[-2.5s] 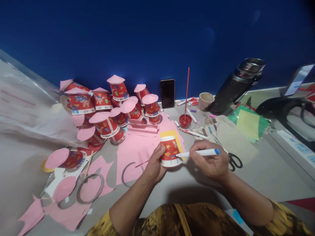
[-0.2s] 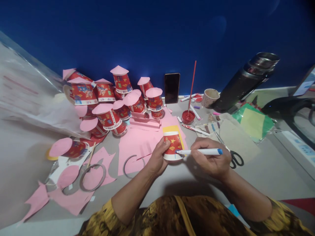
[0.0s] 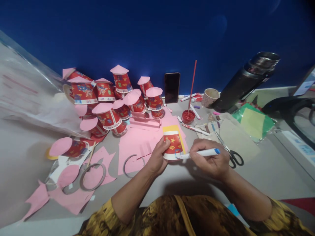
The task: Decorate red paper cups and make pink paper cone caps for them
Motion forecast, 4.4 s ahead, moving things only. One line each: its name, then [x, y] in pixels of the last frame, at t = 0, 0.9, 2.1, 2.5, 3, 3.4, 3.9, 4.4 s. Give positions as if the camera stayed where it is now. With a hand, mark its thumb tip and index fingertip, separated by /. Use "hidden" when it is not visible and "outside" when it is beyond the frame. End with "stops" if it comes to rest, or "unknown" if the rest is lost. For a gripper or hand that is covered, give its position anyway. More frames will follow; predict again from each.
white marker with blue end: [198, 154] [200, 151] [199, 152] [200, 152] [202, 150] stops
right hand: [192, 150]/[192, 157] [194, 147]/[193, 153] [193, 149]/[194, 155] [192, 149]/[193, 155] [195, 146]/[195, 152] [196, 146]/[196, 152] stops

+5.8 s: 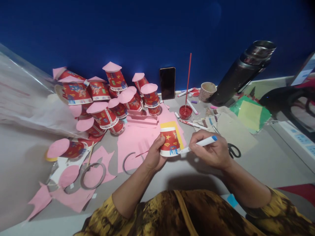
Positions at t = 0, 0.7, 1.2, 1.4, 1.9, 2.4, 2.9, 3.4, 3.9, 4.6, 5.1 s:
left hand: [166, 135]/[173, 132] [167, 137]/[174, 133] [167, 137]/[174, 133] [167, 137]/[174, 133] [167, 137]/[175, 133] [167, 137]/[175, 134] [168, 138]/[176, 134] [170, 140]/[176, 135] [170, 140]/[176, 136] [169, 139]/[176, 133] [170, 140]/[178, 136]

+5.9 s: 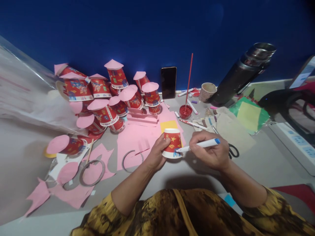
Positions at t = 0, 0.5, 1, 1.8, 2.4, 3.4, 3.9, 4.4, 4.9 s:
red patterned paper cup: [172, 143] [171, 143] [171, 143] [172, 143] [171, 143] [172, 143] [172, 143] [171, 143] [168, 138]
white marker with blue end: [198, 146] [195, 149] [194, 148] [197, 146] [197, 147] [198, 144] [198, 145] [198, 145] [198, 138]
left hand: [171, 138]/[176, 134] [172, 138]/[176, 133] [173, 138]/[176, 134] [173, 138]/[176, 133] [171, 136]/[176, 133] [170, 136]/[176, 132] [169, 136]/[176, 133] [169, 136]/[175, 132] [165, 131]/[171, 130]
right hand: [190, 144]/[190, 149] [188, 146]/[190, 152] [188, 145]/[190, 152] [190, 143]/[190, 149] [190, 143]/[191, 148] [191, 141]/[192, 146] [192, 141]/[193, 146] [191, 143]/[193, 147] [193, 133]/[193, 137]

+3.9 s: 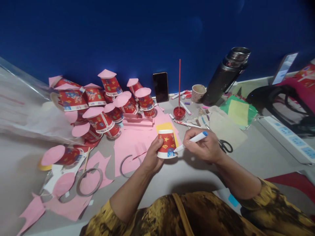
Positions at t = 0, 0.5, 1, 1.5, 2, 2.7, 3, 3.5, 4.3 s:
red patterned paper cup: [167, 144] [166, 144] [163, 140] [164, 138] [160, 138] [160, 135] [159, 137] [160, 137] [162, 139]
white marker with blue end: [190, 142] [190, 143] [190, 137] [188, 132] [181, 131] [184, 131] [181, 131] [182, 134] [185, 142]
left hand: [163, 137]/[170, 134] [164, 137]/[170, 133] [159, 133]/[166, 132] [158, 132]/[166, 132] [155, 131]/[163, 131] [156, 127]/[160, 128] [154, 130]/[160, 131] [156, 130]/[161, 130] [160, 132]/[164, 131]
right hand: [184, 140]/[186, 144] [184, 141]/[186, 146] [185, 132]/[186, 136] [187, 128]/[187, 130] [182, 126]/[182, 130] [182, 126]/[184, 131] [180, 128]/[183, 132] [177, 132]/[179, 136] [177, 142]/[177, 146]

